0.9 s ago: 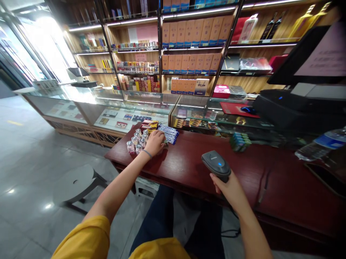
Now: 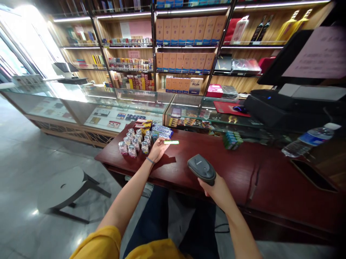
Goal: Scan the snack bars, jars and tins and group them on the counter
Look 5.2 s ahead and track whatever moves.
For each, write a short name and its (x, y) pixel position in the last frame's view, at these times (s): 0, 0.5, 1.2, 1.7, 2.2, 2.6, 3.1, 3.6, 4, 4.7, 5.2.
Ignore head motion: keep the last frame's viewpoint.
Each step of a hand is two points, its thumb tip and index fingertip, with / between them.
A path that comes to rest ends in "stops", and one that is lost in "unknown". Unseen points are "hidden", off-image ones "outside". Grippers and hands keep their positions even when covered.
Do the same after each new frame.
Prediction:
gray handheld barcode scanner: (202, 168) (205, 168) (224, 170) (254, 176) (267, 179) (270, 179) (271, 180) (255, 175) (223, 168) (216, 167) (214, 168)
small green tin: (171, 142) (171, 142) (183, 143) (221, 148) (236, 149) (240, 148) (241, 146) (237, 148) stops
small blue tin: (155, 136) (155, 136) (155, 136) (155, 136) (155, 136) (155, 136) (155, 136) (155, 136) hidden hidden (167, 136)
left hand: (168, 145)/(163, 141) (169, 145)/(164, 140) (184, 144)/(182, 139) (221, 151)/(219, 145) (234, 154)/(238, 149) (239, 152)/(243, 147) (240, 150)/(242, 144) (212, 145)/(214, 140) (162, 137)/(164, 131) (154, 137)/(158, 134) (162, 136)/(168, 130)
right hand: (199, 179)/(199, 172) (201, 179)/(203, 171) (219, 180)/(222, 175) (246, 182)/(249, 179) (258, 184)/(262, 182) (261, 183)/(264, 183) (263, 184)/(265, 181) (247, 181)/(248, 182) (217, 176)/(219, 177) (209, 176)/(212, 177) (208, 177)/(211, 176)

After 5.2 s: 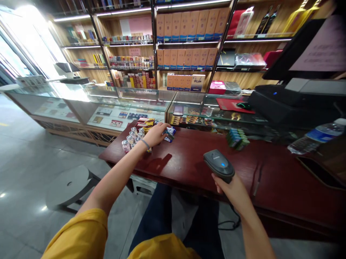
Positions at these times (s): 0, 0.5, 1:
gray handheld barcode scanner: (218, 165) (218, 168) (209, 171)
small blue tin: (169, 135) (180, 142) (177, 143)
left hand: (165, 135)/(171, 128) (177, 146)/(175, 141) (175, 146)/(172, 142)
right hand: (212, 174)/(215, 174) (213, 178)/(216, 172) (207, 182)/(208, 172)

